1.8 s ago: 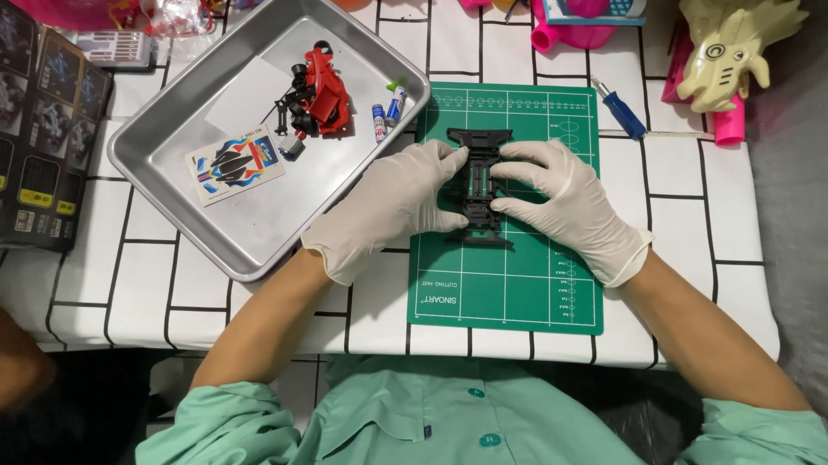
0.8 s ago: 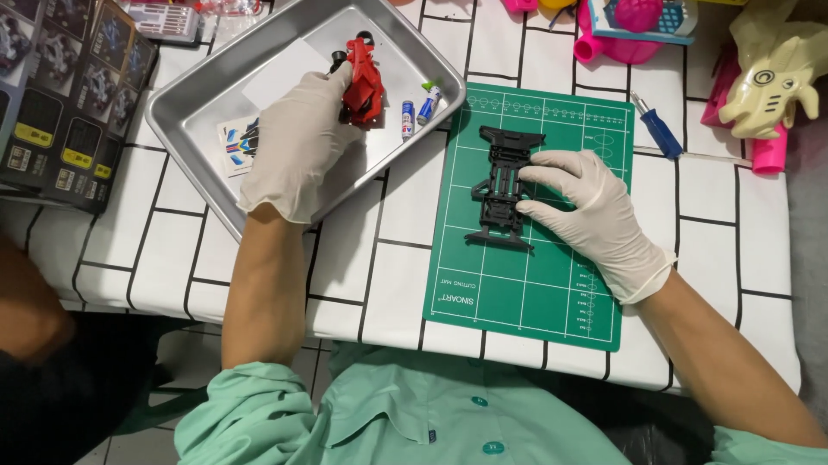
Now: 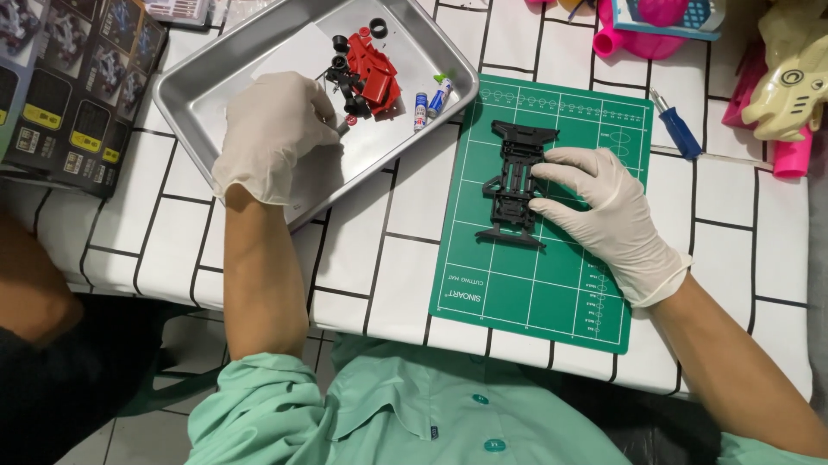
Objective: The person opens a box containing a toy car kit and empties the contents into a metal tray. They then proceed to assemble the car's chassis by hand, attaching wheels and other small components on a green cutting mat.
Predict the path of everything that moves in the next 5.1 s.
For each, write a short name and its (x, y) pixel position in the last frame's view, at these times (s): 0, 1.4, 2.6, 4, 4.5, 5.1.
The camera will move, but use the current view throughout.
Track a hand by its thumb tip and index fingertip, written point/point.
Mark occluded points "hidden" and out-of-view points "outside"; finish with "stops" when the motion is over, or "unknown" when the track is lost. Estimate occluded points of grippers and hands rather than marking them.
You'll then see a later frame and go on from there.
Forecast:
red plastic car body: (373, 71) (361, 90) (342, 72) stops
left hand: (334, 141)/(334, 126) (364, 109)/(371, 108) (357, 41)/(363, 43) (526, 155)/(531, 147) (528, 158)/(533, 149) (534, 171)/(533, 135)
right hand: (529, 204)/(535, 172) (531, 207)/(534, 172) (540, 207)/(543, 172) (520, 180)/(534, 154) (540, 159)/(538, 158) (549, 163)/(543, 160)

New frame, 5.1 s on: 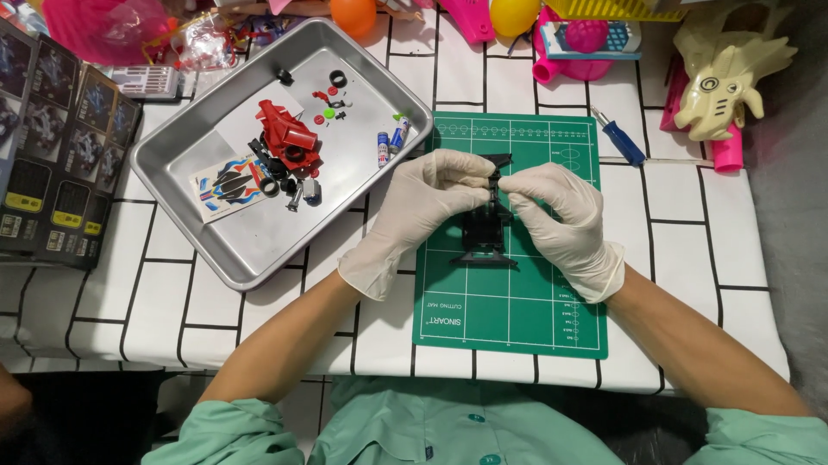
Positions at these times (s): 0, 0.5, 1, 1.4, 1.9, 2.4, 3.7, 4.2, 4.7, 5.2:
tiny metal contact piece: (495, 185) (491, 181) (477, 172) hidden hidden hidden (482, 173) (482, 172) hidden hidden
left hand: (495, 196)/(490, 163) (497, 191)/(489, 159) (473, 197)/(469, 143) (474, 209)/(470, 154) (475, 209)/(470, 165) (474, 209)/(473, 171) (474, 208)/(475, 176) (475, 208)/(477, 171) (475, 200)/(474, 158) (456, 164)/(455, 142)
right hand: (507, 187)/(500, 186) (499, 182)/(496, 181) (485, 169)/(478, 171) (484, 170)/(479, 173) (484, 169)/(479, 174) (485, 170)/(480, 178) (486, 175)/(482, 165) (488, 172)/(484, 165) stops

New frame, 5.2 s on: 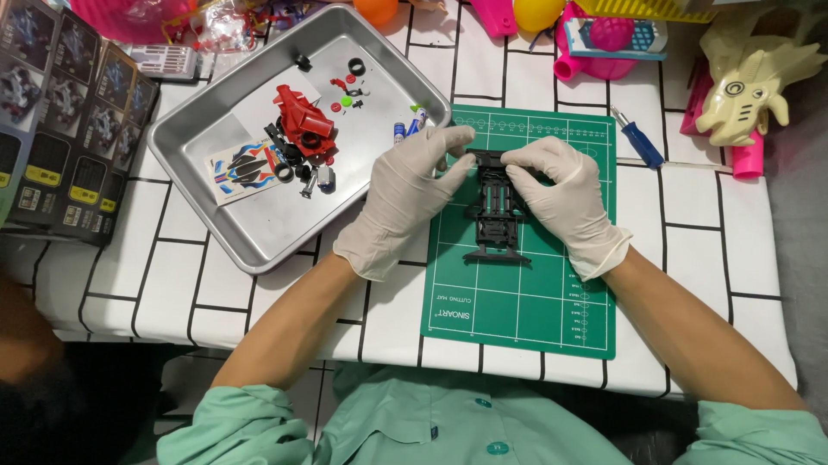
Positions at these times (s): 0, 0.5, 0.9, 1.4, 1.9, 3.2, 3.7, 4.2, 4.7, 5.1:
small silver electric motor: (326, 178) hidden hidden hidden (454, 154) (528, 188) stops
left hand: (472, 158)/(472, 136) (333, 101)/(331, 92) (336, 176)/(322, 157) (344, 180)/(340, 157) (470, 173)/(463, 127) (522, 195)/(521, 151) (513, 193)/(523, 160) (513, 196)/(525, 167) (506, 194)/(523, 169) (505, 193)/(519, 164)
right hand: (508, 165)/(499, 157) (512, 163)/(506, 160) (512, 164)/(502, 157) (512, 164)/(504, 157) (517, 168)/(511, 153) (507, 196)/(519, 171) (512, 197)/(518, 176) (516, 197)/(514, 182) (513, 197)/(514, 175) (512, 193)/(518, 168)

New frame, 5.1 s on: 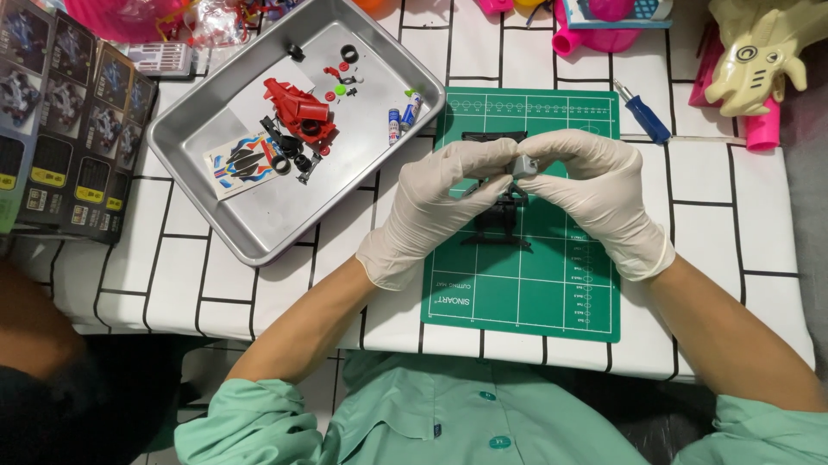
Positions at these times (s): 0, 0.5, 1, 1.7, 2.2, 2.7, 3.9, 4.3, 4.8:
small silver electric motor: (525, 167) (538, 149) (540, 148) (539, 162) (535, 174) (533, 176) (525, 192) (523, 197) (520, 205)
tiny white pinion gear: hidden hidden hidden (497, 147) (513, 174) (512, 176) (510, 193) (508, 200) (507, 206)
left hand: (499, 175)/(511, 144) (392, 89)/(389, 67) (343, 96)/(352, 93) (494, 151)/(505, 130) (512, 178)/(516, 158) (516, 178)/(517, 158) (514, 204)/(513, 178) (511, 207)/(509, 186) (512, 217)/(507, 197)
right hand: (508, 175)/(513, 149) (532, 162)/(539, 133) (535, 160)/(540, 132) (531, 177)/(533, 143) (534, 183)/(529, 157) (533, 183)/(530, 159) (524, 200)/(522, 175) (520, 206)/(518, 183) (517, 206)/(514, 193)

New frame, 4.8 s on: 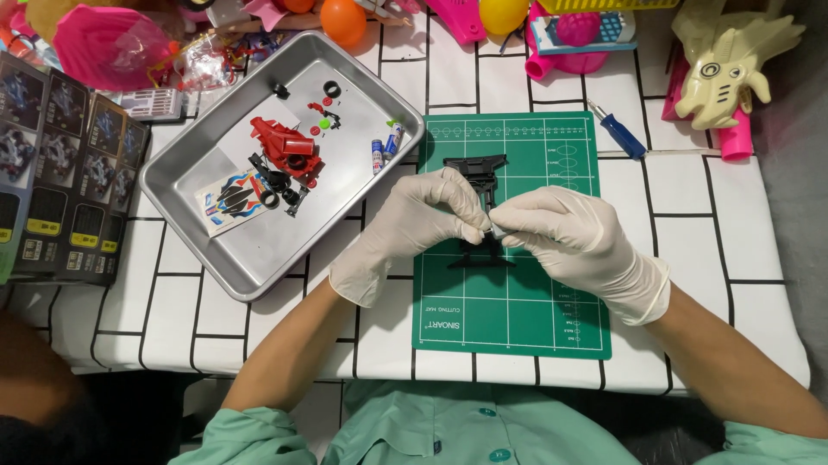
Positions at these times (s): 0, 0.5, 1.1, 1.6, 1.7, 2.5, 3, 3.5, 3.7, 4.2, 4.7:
right hand: (496, 232)/(492, 219) (497, 229)/(491, 221) (495, 228)/(492, 225) (493, 231)/(494, 230) (494, 231)/(494, 230) (511, 225)/(498, 230) (502, 228)/(498, 234) (499, 231)/(497, 234) (500, 233)/(499, 236) (504, 226)/(498, 239) (499, 227)/(499, 227)

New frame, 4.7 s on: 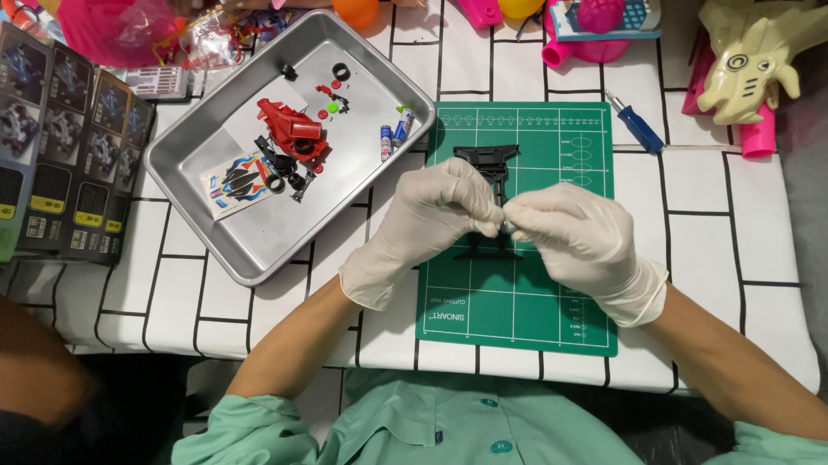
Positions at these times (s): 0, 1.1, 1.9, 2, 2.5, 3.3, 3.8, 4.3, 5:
small silver electric motor: (510, 225) (525, 217) (520, 218) (519, 216) (517, 214) (514, 211) (499, 206) (543, 206) (548, 210)
tiny white pinion gear: hidden (521, 222) hidden hidden hidden hidden hidden (537, 202) (534, 206)
left hand: (510, 231)/(500, 218) (528, 233)/(514, 143) (529, 225)/(537, 167) (525, 213)/(533, 160) (522, 211)/(530, 163) (513, 199)/(528, 158) (527, 214)/(521, 154) (474, 163)/(472, 138) (271, 150)/(265, 141)
right hand: (510, 218)/(510, 218) (514, 222)/(513, 199) (511, 215)/(509, 197) (511, 211)/(509, 191) (508, 211)/(506, 195) (504, 210)/(502, 187) (500, 211)/(501, 192) (538, 213)/(528, 200) (546, 214)/(534, 204)

